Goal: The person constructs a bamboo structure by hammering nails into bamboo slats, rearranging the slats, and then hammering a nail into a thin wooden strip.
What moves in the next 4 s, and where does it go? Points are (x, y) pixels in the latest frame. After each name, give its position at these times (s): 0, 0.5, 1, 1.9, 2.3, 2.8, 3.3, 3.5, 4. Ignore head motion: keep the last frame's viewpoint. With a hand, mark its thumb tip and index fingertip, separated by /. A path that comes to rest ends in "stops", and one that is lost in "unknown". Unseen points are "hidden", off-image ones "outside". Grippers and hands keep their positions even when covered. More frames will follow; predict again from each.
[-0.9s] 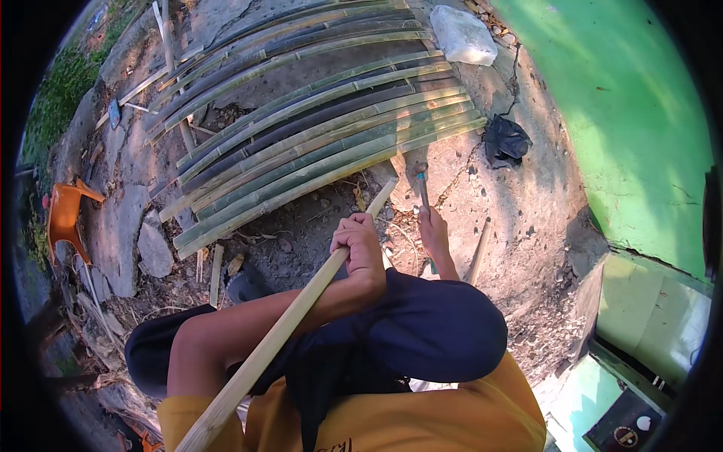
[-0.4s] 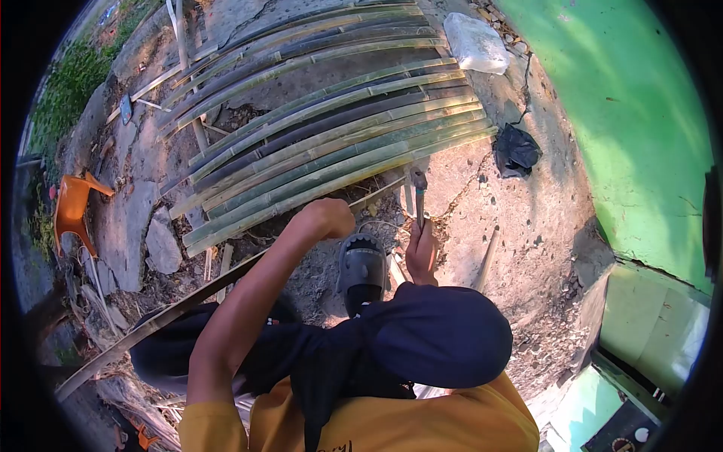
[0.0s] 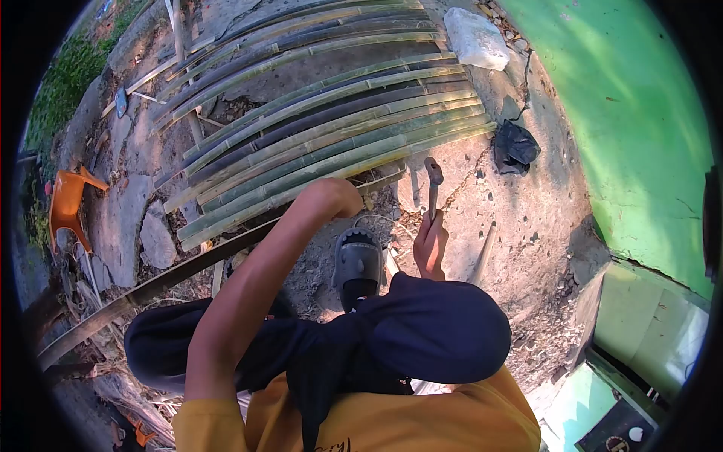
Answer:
long thin bamboo strip: (220, 252) (229, 256) (237, 272) (284, 295) (278, 297) (270, 296) (241, 290) (232, 289) (241, 292)
hammer with teal grip: (433, 200) (426, 199) (415, 202) (445, 189) (435, 195) (426, 207) (438, 204) (429, 200) (428, 201)
left hand: (343, 209)/(334, 218) (348, 204)/(339, 211) (345, 216)/(341, 210) (356, 223)/(352, 224) (352, 225)/(349, 224) (352, 218)/(348, 218) (350, 218)/(337, 215) (350, 213)/(336, 220) (339, 232)/(321, 239)
right hand: (425, 211)/(427, 214) (422, 204)/(420, 210) (411, 206)/(413, 212) (433, 198)/(433, 205) (426, 203)/(425, 208) (417, 209)/(419, 214) (428, 210)/(426, 218) (425, 209)/(426, 213) (428, 197)/(433, 182)

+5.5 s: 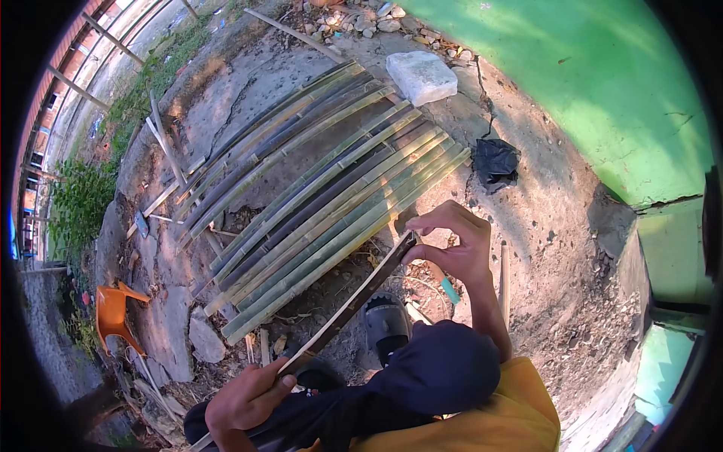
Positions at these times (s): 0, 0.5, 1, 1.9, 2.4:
long thin bamboo strip: (316, 341) (319, 340) (315, 343) (332, 336) (350, 335)
left hand: (292, 378)/(292, 366) (295, 377)/(294, 371) (298, 377)/(292, 366) (325, 360)/(316, 359) (358, 370)/(339, 362)
right hand: (404, 253)/(413, 219) (407, 251)/(419, 220) (413, 237)/(419, 224) (402, 230)/(407, 207) (390, 237)/(390, 214)

